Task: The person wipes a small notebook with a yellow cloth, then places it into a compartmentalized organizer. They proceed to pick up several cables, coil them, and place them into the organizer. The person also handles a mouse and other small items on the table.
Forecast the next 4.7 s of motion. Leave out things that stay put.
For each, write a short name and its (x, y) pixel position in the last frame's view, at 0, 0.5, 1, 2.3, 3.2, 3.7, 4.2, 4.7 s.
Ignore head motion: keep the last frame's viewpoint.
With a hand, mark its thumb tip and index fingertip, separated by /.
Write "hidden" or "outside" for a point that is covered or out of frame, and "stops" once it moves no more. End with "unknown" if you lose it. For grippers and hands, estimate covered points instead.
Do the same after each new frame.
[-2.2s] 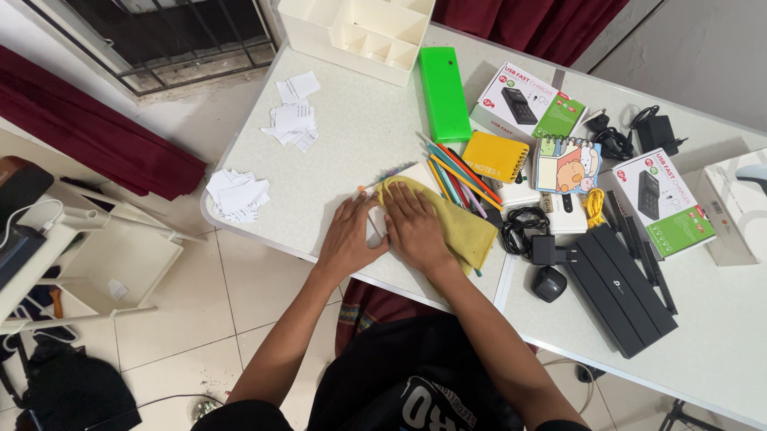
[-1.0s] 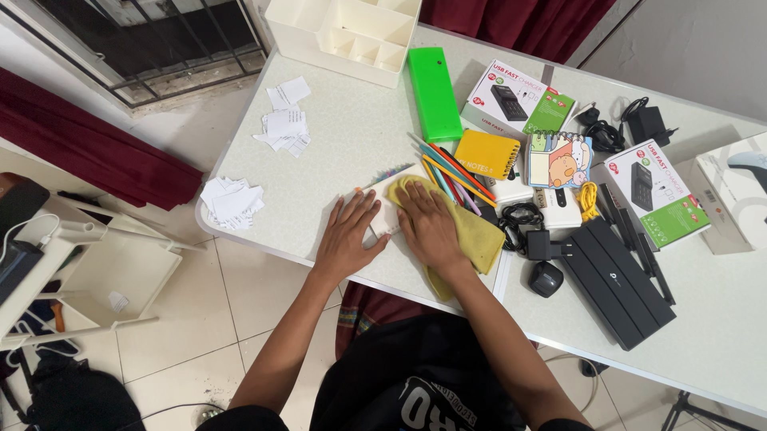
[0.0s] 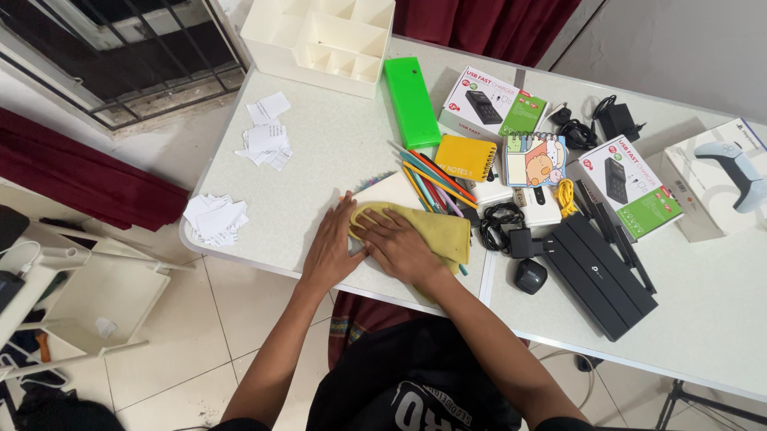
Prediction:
small spiral notebook with green photo cover: (386, 198) (385, 201) (375, 204) (377, 203) (386, 191) (365, 215) (384, 190) (382, 206)
yellow cloth: (422, 237) (438, 244) (445, 243) (444, 248) (425, 237) (425, 237) (424, 247) (456, 262)
left hand: (371, 247)/(353, 200) (376, 247)/(362, 211) (376, 247)/(362, 212) (377, 246)/(362, 212) (370, 251)/(349, 192) (377, 245)/(352, 195) (373, 246)/(352, 193) (373, 244)/(365, 217)
right hand: (369, 247)/(357, 227) (387, 250)/(373, 227) (386, 232)/(386, 205) (391, 238)/(384, 218) (369, 233)/(354, 210) (377, 209)/(384, 179) (370, 239)/(360, 210) (401, 238)/(407, 220)

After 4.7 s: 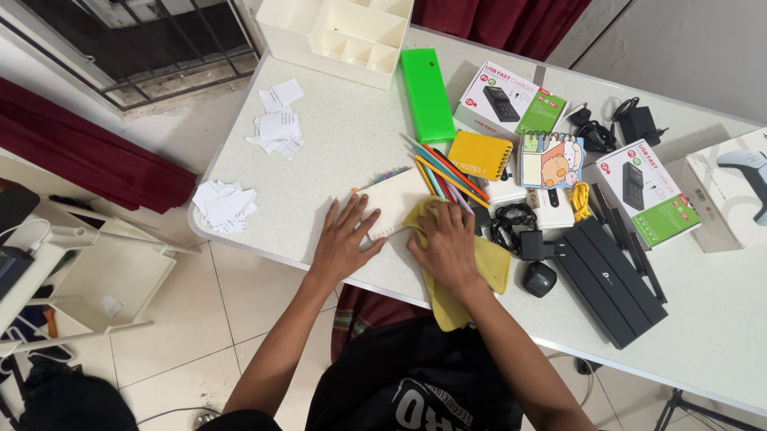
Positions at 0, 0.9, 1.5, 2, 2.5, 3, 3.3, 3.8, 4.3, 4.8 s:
small spiral notebook with green photo cover: (394, 204) (384, 175) (394, 152) (373, 143) (383, 165) (376, 169) (375, 173) (373, 176) (373, 172) (374, 129)
yellow cloth: (465, 263) (451, 277) stops
left hand: (384, 241)/(377, 213) (372, 199)/(354, 166) (368, 145)/(362, 132) (351, 148)/(353, 152) (365, 185)/(322, 159) (378, 200)/(363, 173) (368, 224)/(361, 181) (364, 221)/(363, 140) (365, 217)/(365, 140) (364, 172)/(365, 90)
right hand: (413, 238)/(420, 220) (410, 192)/(405, 175) (420, 137)/(415, 134) (403, 150)/(412, 134) (401, 140)/(391, 125) (375, 161)/(372, 127) (371, 207)/(380, 142) (380, 220)/(374, 143) (383, 212)/(374, 139) (380, 172)/(371, 96)

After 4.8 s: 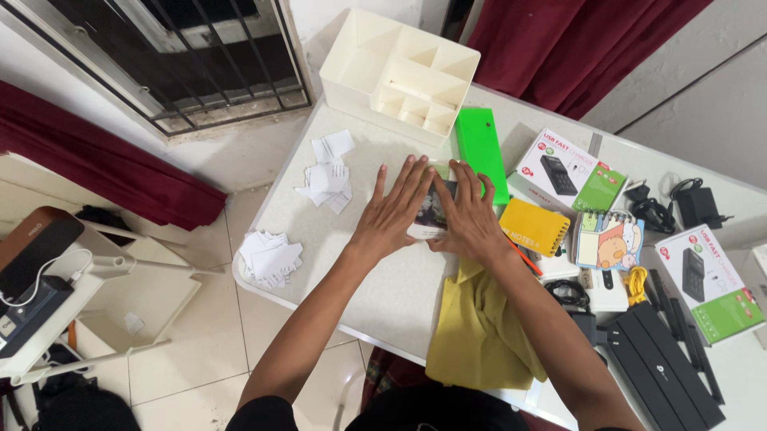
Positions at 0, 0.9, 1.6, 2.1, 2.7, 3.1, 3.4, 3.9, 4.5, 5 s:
small spiral notebook with green photo cover: (433, 204) (440, 79) (440, 66) (429, 61) (429, 74) (422, 74) stops
left hand: (416, 243)/(430, 168) (409, 72)/(442, 37) (423, 69)/(432, 11) (416, 59)/(421, 24) (406, 59)/(419, 39) (397, 62)/(410, 38) (388, 67)/(407, 32) (396, 79)/(404, 35) (413, 110)/(410, 86) (436, 127)/(435, 108)
right hand: (432, 245)/(434, 172) (427, 115)/(444, 49) (423, 97)/(453, 41) (452, 54)/(457, 25) (446, 61)/(444, 47) (439, 65)/(437, 44) (436, 71)/(435, 41) (433, 91)/(435, 86) (430, 104)/(430, 94) (452, 123)/(452, 97)

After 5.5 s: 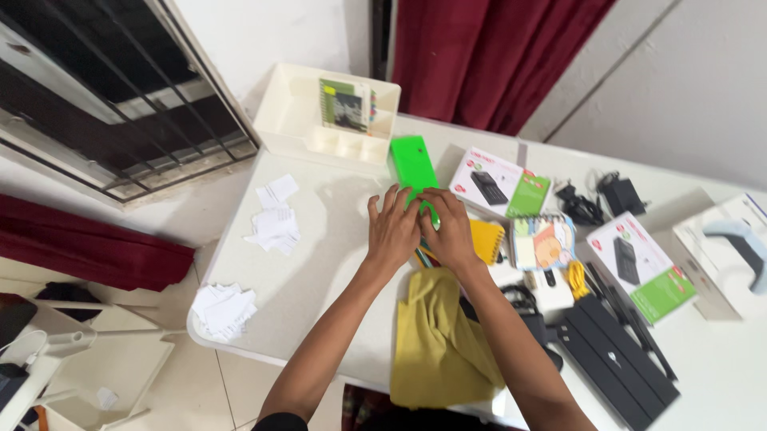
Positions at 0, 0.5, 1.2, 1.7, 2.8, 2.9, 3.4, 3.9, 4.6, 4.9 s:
black power adapter with bundled cable: hidden hidden (543, 333) (543, 333) (550, 333) (550, 333) (553, 330) (550, 316) (537, 318) (528, 312)
left hand: (413, 220)/(417, 204) (471, 298)/(473, 284) (485, 343)/(489, 319) (468, 337)/(478, 316) (515, 331)/(514, 301) (528, 334)/(529, 300) (532, 318)/(531, 309) (527, 319)/(527, 305) (527, 350)/(535, 334) (521, 342)/(521, 327)
right hand: (425, 214)/(421, 197) (481, 295)/(479, 279) (505, 340)/(505, 324) (540, 347)/(569, 334) (556, 346)/(570, 335) (558, 348)/(574, 337) (568, 343)/(584, 333) (560, 329)/(593, 315) (538, 324)/(547, 303) (527, 317)/(541, 297)

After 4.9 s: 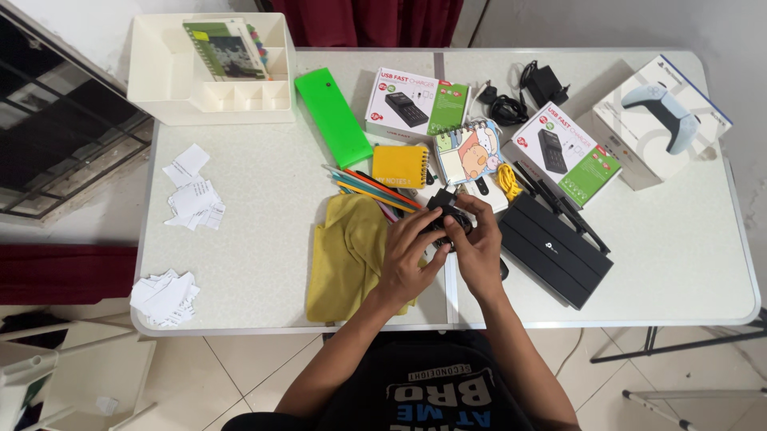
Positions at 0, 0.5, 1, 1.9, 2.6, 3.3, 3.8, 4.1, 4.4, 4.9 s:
black power adapter with bundled cable: (447, 215) (420, 216) (404, 219) (273, 168) (167, 93) (158, 45) (177, 59) (175, 59) (179, 60) (179, 68)
left hand: (446, 246)/(444, 231) (417, 237)/(407, 192) (381, 228)/(394, 186) (287, 190)/(254, 145) (198, 119)/(144, 74) (167, 60)/(143, 52) (185, 66)/(173, 67) (182, 67)/(177, 72) (185, 85)/(183, 78) (174, 97)/(170, 87)
right hand: (449, 221)/(459, 198) (422, 217)/(426, 197) (399, 213)/(398, 197) (287, 181)/(277, 148) (185, 109)/(159, 71) (170, 61)/(163, 54) (177, 61)/(183, 63) (176, 63)/(170, 56) (185, 68)/(167, 53) (205, 94)/(174, 74)

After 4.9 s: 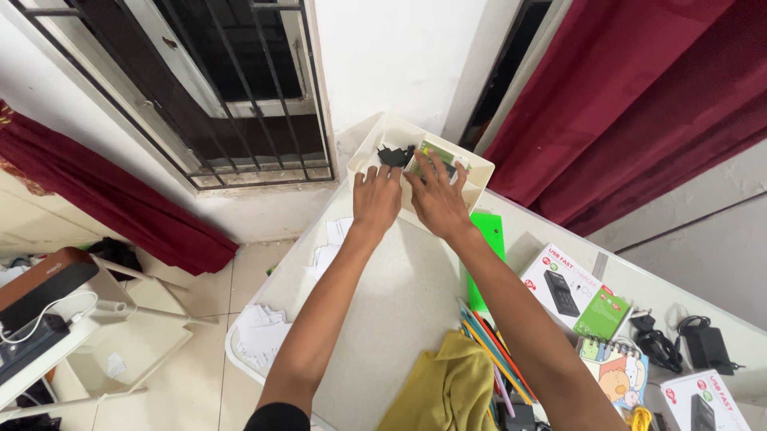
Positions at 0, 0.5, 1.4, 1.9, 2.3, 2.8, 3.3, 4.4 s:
small black charger with coiled cable: (519, 418) (519, 418) (519, 418) (519, 418) outside outside outside (498, 365)
left hand: (393, 186)/(394, 177) (423, 257)/(419, 240) (513, 409)/(514, 395) outside outside/(548, 422) outside outside/(581, 423) (504, 379)/(500, 359)
right hand: (417, 196)/(407, 173) (431, 263)/(424, 242) (533, 422)/(531, 403) outside outside outside outside (519, 388)/(520, 366)

